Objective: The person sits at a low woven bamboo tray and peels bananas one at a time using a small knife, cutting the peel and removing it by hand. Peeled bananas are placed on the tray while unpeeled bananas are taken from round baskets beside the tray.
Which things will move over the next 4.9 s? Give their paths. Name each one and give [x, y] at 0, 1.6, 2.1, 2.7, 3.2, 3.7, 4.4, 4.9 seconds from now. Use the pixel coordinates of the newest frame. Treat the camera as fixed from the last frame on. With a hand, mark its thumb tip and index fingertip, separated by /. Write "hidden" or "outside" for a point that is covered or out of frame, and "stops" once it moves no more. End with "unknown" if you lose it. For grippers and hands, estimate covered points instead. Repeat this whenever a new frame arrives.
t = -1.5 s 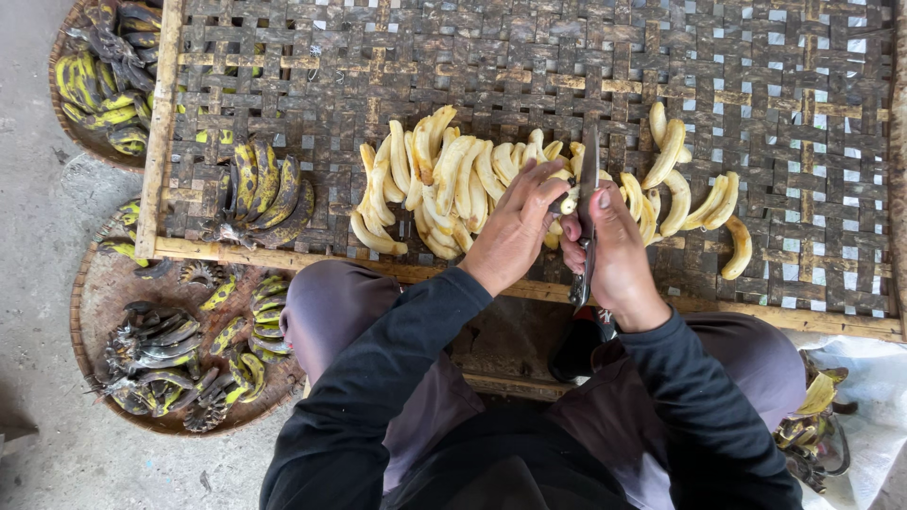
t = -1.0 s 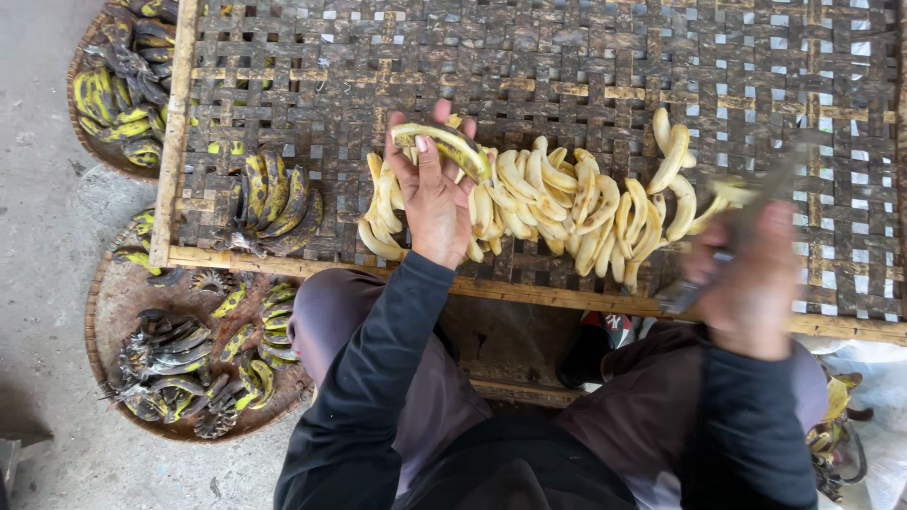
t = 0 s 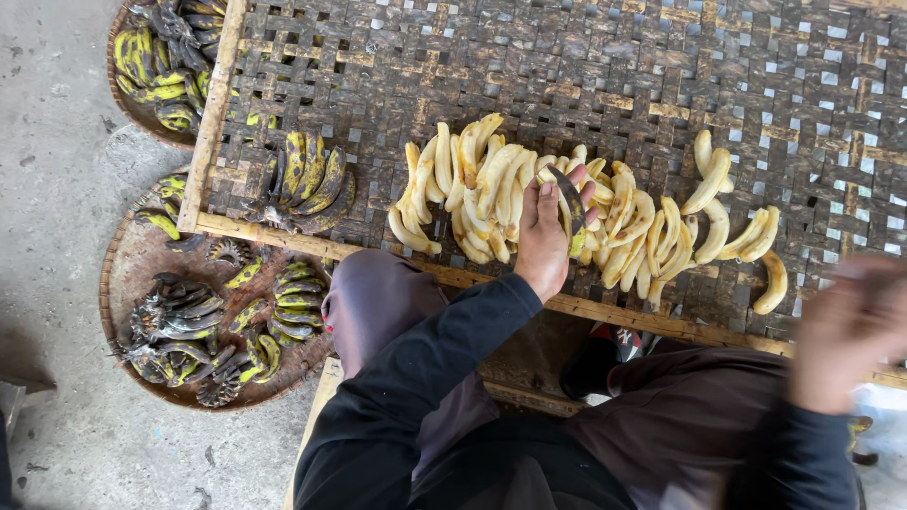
small knife: hidden [665, 226] [712, 254] [780, 293] [547, 264] [550, 269] [564, 249] [577, 234]
small banana: [565, 201] [597, 205] [550, 210] [544, 205] [533, 206] [534, 208] [552, 228] [563, 238]
left hand: [547, 188]/[559, 172] [610, 223]/[598, 179] [538, 172]/[556, 161] [521, 170]/[537, 158] [511, 169]/[524, 160] [514, 171]/[528, 164] [533, 188]/[551, 190] [548, 195]/[564, 198]
right hand: [820, 275]/[816, 280] [628, 223]/[618, 227] outside [776, 302]/[788, 268] [550, 272]/[555, 233] [551, 277]/[556, 238] [564, 261]/[572, 223] [577, 248]/[587, 210]

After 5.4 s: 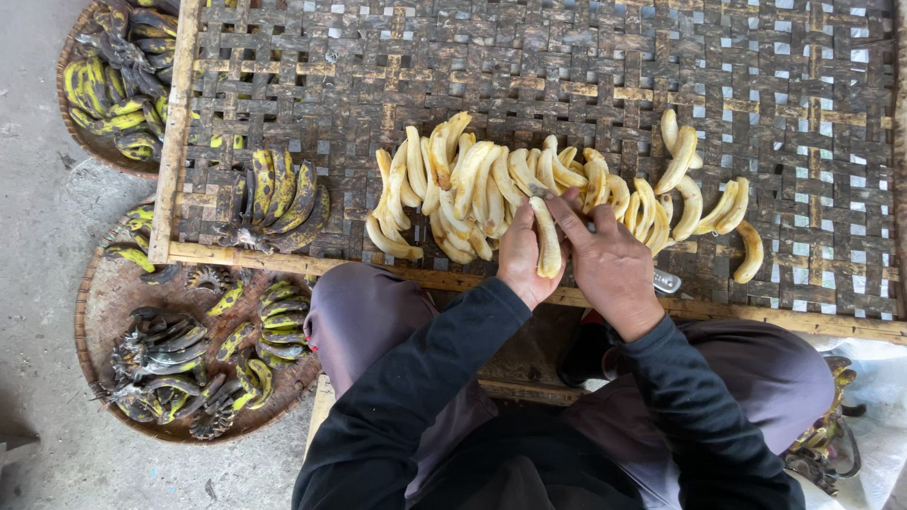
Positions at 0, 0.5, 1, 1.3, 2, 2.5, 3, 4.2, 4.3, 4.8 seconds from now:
small knife: [595, 234] hidden hidden hidden hidden [579, 212] [583, 218] [576, 217] [577, 225] [616, 224]
small banana: [547, 237] [574, 170] [578, 179] stops
small banana: [262, 183] [262, 183] [257, 190] [255, 193] [172, 201] [572, 204] [581, 221] [576, 221] [577, 224] [568, 231]
left hand: [527, 202]/[551, 198] [597, 151]/[575, 115] [271, 157]/[225, 154] [296, 187]/[260, 182] [160, 180]/[148, 182] [571, 213]/[560, 182] [563, 236]/[563, 211] [550, 199]/[567, 184] [545, 208]/[564, 191] [542, 201]/[570, 193]
right hand: [577, 235]/[559, 199] [829, 253]/[867, 194] [764, 281]/[774, 235] [787, 288]/[803, 249] [796, 271]/[819, 253] [586, 231]/[589, 186] [584, 235]/[602, 200] [559, 234]/[585, 213] [565, 228]/[581, 215] [592, 222]/[585, 221]

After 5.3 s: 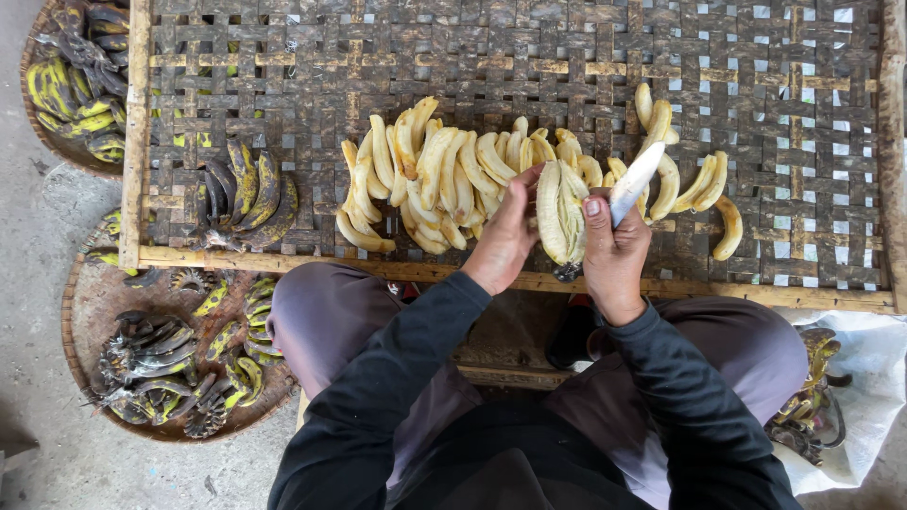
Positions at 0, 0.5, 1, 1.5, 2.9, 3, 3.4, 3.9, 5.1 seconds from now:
small knife: [621, 201] [752, 222] hidden hidden hidden hidden hidden [650, 167] [641, 171]
small banana: [551, 213] [535, 199] [486, 192] [485, 191] [516, 224] [517, 224] [523, 233] [481, 149] [470, 165]
small banana: [244, 183] [244, 183] [244, 183] [244, 183] [244, 183] [244, 183] [244, 183] [244, 183] [182, 198]
banana peel: [572, 215] [695, 202] [834, 382] hidden hidden hidden hidden hidden hidden
left hand: [531, 193]/[544, 170] [523, 185]/[526, 151] [457, 155]/[479, 146] [447, 155]/[471, 142] [491, 179]/[513, 182] [495, 181]/[515, 183] [503, 192]/[520, 188] [491, 121]/[487, 114] [182, 182]/[178, 180]
right hand: [591, 203]/[586, 202] [757, 207]/[743, 196] [874, 371]/[869, 385] unknown

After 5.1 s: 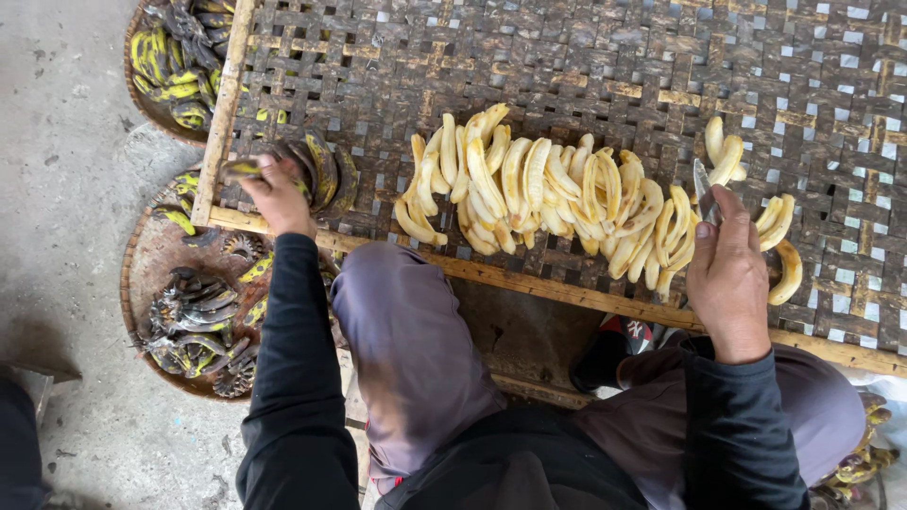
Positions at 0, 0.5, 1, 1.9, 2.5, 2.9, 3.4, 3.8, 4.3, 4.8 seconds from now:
small knife: [706, 201] [662, 217] [619, 232] [684, 249] [600, 247] [648, 248] [691, 255] [835, 288] [740, 269] [646, 250]
small banana: [255, 169] [531, 155] [614, 234] [549, 163] [587, 233] [587, 248] [617, 240] [563, 234] [538, 205] [552, 179]
banana peel: hidden hidden hidden hidden hidden hidden [625, 269] [790, 250] hidden hidden
left hand: [257, 153]/[252, 151] [536, 176]/[522, 153] [590, 237]/[610, 201] [553, 176]/[544, 140] [570, 214]/[606, 200] [581, 220]/[597, 203] [613, 246]/[614, 212] [555, 196]/[577, 194] [520, 165]/[537, 152] [523, 137]/[540, 125]
right hand: [708, 225]/[726, 188] [643, 248]/[643, 205] [622, 252]/[644, 212] [721, 224]/[695, 228] [585, 256]/[613, 235] [627, 243]/[622, 236] [675, 244]/[667, 238] [873, 284]/[856, 257] outside/[902, 464] [735, 282]/[730, 250]

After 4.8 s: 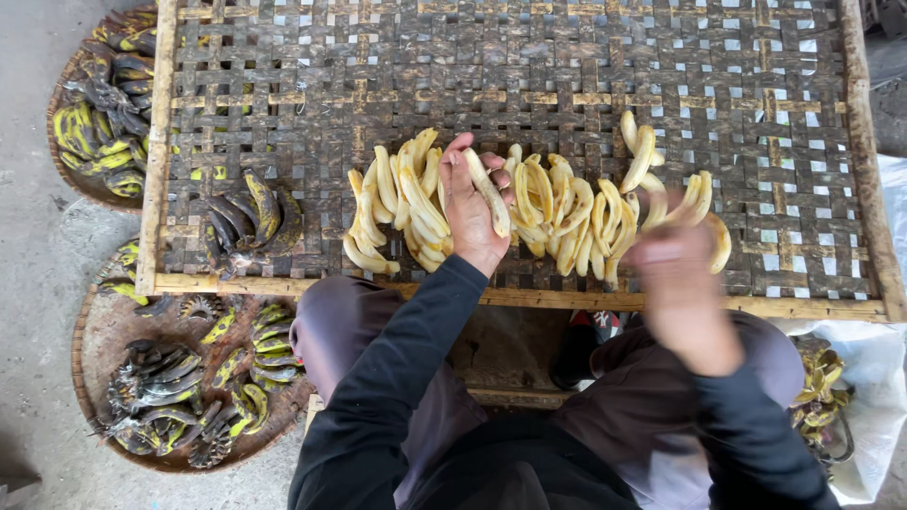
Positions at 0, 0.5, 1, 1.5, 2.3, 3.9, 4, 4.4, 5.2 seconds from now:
small knife: [584, 244] [496, 242] [511, 230] [519, 216] [771, 139] [792, 235] [778, 233] [716, 229] [568, 220]
small banana: [489, 191] [471, 191] [496, 221] [510, 246] [616, 191] [624, 220] stops
small banana: [265, 208] [265, 208] [265, 208] [265, 208] [265, 208] [216, 205] [246, 189] [544, 192] [559, 223]
left hand: [452, 157]/[468, 143] [433, 161]/[449, 151] [470, 181]/[490, 180] [500, 207]/[518, 202] [630, 175]/[624, 160] [206, 188]/[208, 184] [242, 168]/[231, 155] [530, 193]/[538, 179] [559, 244]/[554, 203]
right hand: [670, 260]/[661, 231] [501, 249]/[502, 211] [512, 239]/[513, 205] [523, 234]/[521, 208] [767, 160]/[785, 129] [827, 203]/[814, 201] [833, 179]/[810, 174] [600, 223]/[587, 179] [574, 238]/[577, 198]

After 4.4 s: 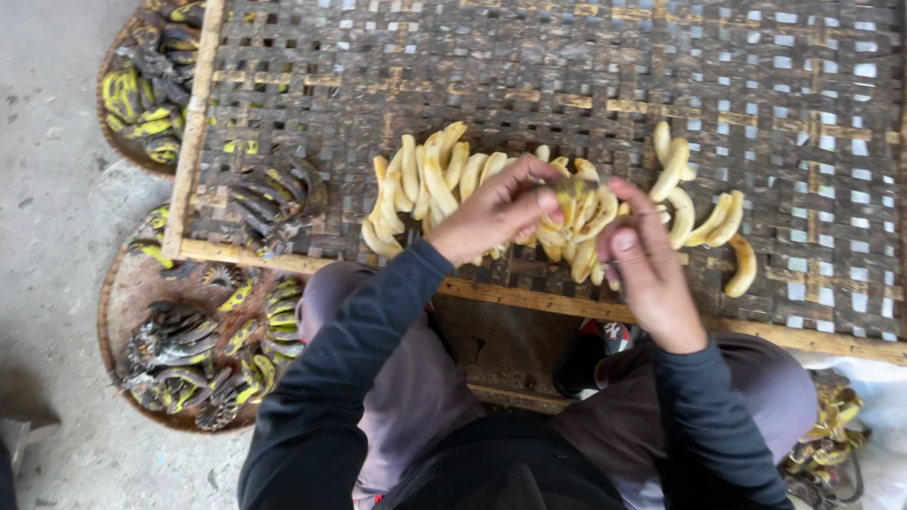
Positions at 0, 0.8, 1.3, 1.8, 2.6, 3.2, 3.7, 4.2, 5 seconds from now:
small knife: [742, 251] [588, 226] [595, 233] [664, 204] [619, 193] [768, 210] hidden hidden [518, 219]
small banana: [567, 195] [579, 228] [578, 229] [497, 153] [566, 193] [567, 181] [517, 173] [502, 182] [509, 197]
banana peel: hidden hidden hidden hidden [586, 177] [701, 201] hidden hidden hidden
left hand: [553, 195]/[563, 182] [578, 250]/[577, 208] [569, 242]/[575, 208] [470, 129]/[500, 115] [555, 168]/[567, 163] [559, 171]/[563, 137] [502, 140]/[518, 126] [468, 146]/[488, 137] [483, 157]/[503, 154]
right hand: [621, 232]/[613, 187] [593, 245]/[600, 205] [602, 227]/[596, 220] [683, 175]/[668, 177] [597, 185]/[596, 181] [761, 211]/[761, 210] [904, 433]/[904, 448] [714, 268]/[722, 231] [522, 230]/[527, 189]

